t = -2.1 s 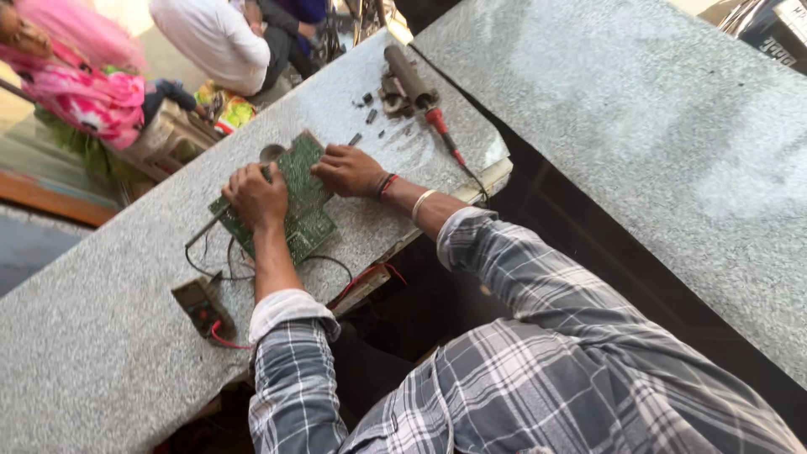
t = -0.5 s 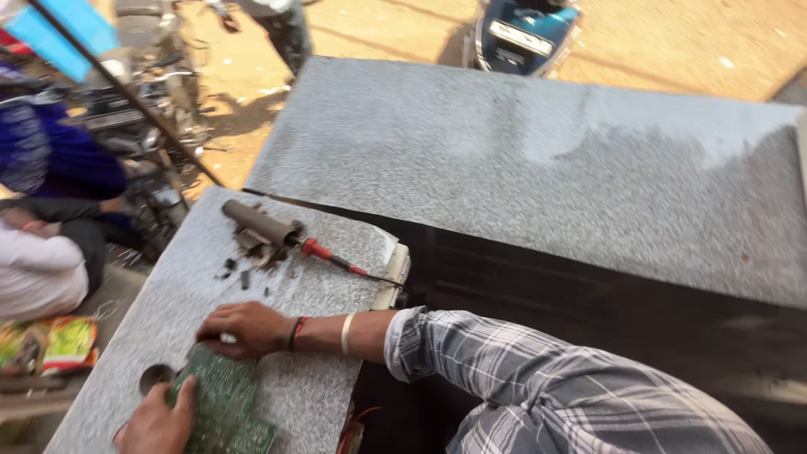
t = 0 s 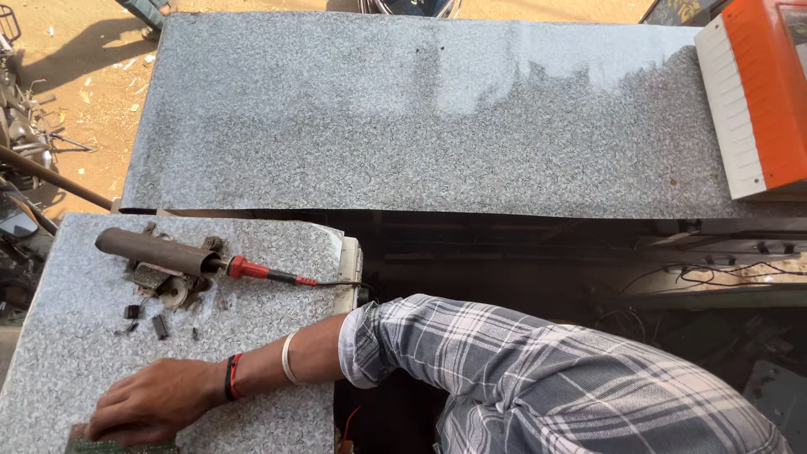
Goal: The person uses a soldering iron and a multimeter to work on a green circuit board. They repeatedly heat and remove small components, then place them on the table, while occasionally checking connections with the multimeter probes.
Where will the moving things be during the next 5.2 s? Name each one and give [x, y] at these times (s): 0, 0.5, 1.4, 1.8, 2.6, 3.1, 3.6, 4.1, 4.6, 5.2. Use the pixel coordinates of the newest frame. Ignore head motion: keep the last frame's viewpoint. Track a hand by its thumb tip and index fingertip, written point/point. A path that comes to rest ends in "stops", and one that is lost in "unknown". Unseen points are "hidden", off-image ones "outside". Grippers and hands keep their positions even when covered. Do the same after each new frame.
small black electronic component: hidden hidden [61, 412] [61, 409] [77, 398] [74, 401] [79, 393] [83, 386] [85, 388] [87, 381]
right hand: outside/[66, 448] [97, 451]/[67, 449] [51, 422]/[41, 423] [60, 413]/[47, 413] [85, 390]/[71, 397] [77, 397]/[69, 399] [64, 374]/[103, 367] [75, 373]/[72, 390] [87, 374]/[74, 391] [90, 366]/[81, 382]

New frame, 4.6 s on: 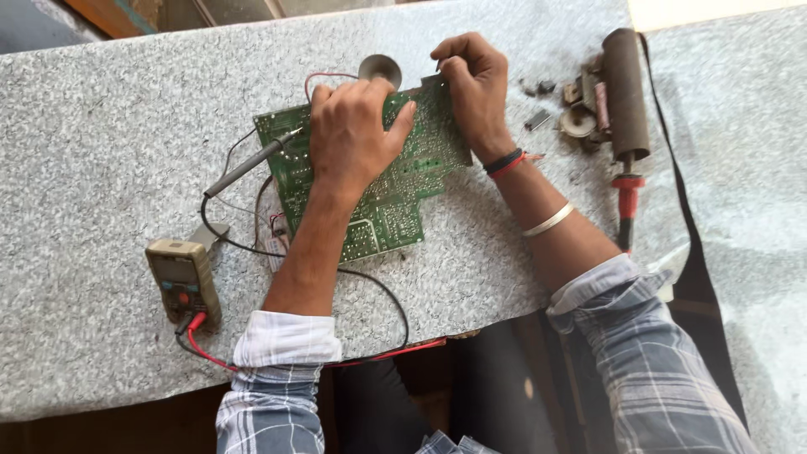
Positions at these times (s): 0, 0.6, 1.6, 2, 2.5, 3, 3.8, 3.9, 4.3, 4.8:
small black electronic component: [439, 64] [442, 62] [440, 68] [439, 68] [434, 69] [494, 31] [466, 41] [457, 45] [486, 65] [457, 78]
right hand: [451, 61]/[437, 57] [454, 60]/[441, 58] [452, 66]/[440, 62] [451, 65]/[440, 62] [446, 69]/[434, 67] [504, 31]/[494, 29] [476, 37]/[468, 32] [472, 40]/[467, 38] [494, 66]/[509, 67] [474, 81]/[491, 87]

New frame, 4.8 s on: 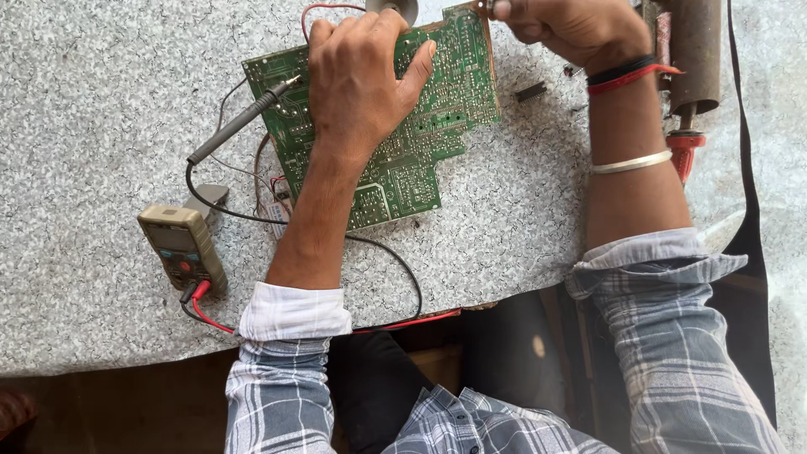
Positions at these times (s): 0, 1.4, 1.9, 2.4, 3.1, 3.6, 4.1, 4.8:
small black electronic component: [484, 8] hidden hidden [491, 3] [492, 2] [488, 10] [492, 33] [481, 3]

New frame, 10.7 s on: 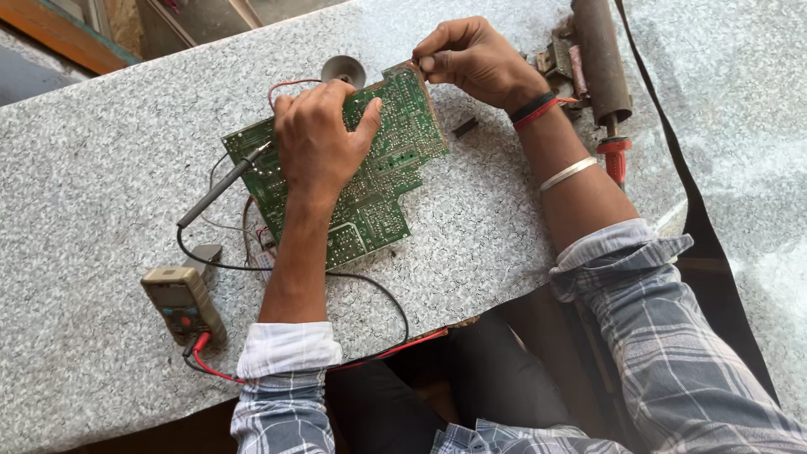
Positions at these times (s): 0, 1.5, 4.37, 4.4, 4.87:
right hand: [426, 58]/[416, 49] [431, 86]/[430, 89] unknown

